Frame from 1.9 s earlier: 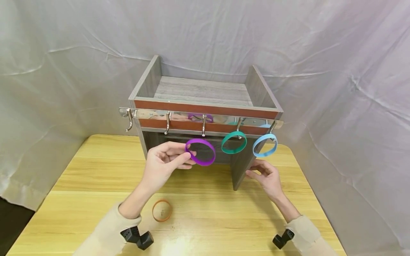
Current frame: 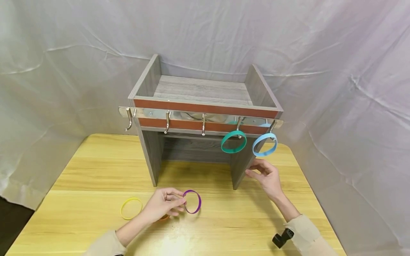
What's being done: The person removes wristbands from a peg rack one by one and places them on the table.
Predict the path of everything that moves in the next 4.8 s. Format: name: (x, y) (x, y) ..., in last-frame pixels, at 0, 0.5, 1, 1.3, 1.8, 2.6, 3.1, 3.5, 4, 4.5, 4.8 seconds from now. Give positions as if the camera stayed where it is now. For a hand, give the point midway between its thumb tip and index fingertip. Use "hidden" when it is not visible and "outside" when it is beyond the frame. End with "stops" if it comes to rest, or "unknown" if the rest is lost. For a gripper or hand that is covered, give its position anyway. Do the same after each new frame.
purple wristband: (192, 202) (191, 208) (192, 211) stops
left hand: (186, 198) (187, 204) (188, 208) (188, 208) (186, 209) (179, 188) (184, 173) (190, 163) (201, 158) (213, 152) (217, 149)

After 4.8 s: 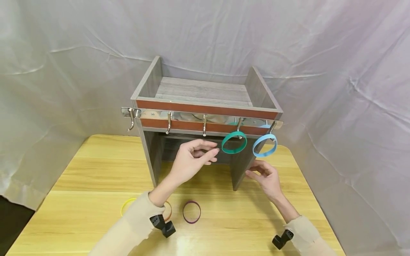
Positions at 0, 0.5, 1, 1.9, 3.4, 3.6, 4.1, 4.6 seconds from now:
green wristband: (234, 143) (235, 142) (236, 143) (236, 145) (238, 151) (237, 156) (229, 167) (222, 176)
left hand: (218, 150) (224, 149) (226, 148) (225, 149) (226, 152) (226, 156) (219, 166) (213, 174)

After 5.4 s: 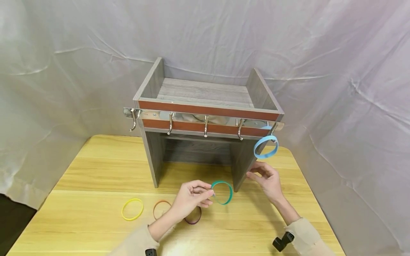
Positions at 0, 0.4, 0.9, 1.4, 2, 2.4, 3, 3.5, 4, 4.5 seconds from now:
green wristband: (222, 193) (222, 198) (222, 204) (221, 210) (218, 213) stops
left hand: (214, 191) (215, 196) (215, 202) (216, 207) (215, 210) (214, 213) (211, 213) (211, 199) (219, 183) (230, 171)

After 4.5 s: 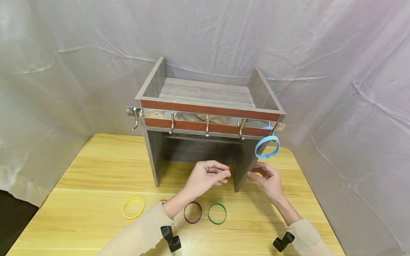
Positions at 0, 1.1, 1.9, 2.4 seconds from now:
left hand: (231, 171) (252, 151) (259, 152) (256, 151)

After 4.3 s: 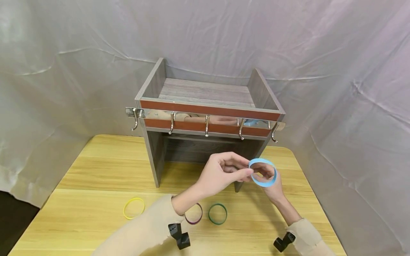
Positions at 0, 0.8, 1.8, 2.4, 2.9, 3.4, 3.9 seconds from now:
light blue wristband: (263, 173) (243, 185) (238, 204) (248, 213) (249, 214) stops
left hand: (251, 169) (234, 182) (232, 203) (243, 211) (244, 213) (243, 215) (238, 213)

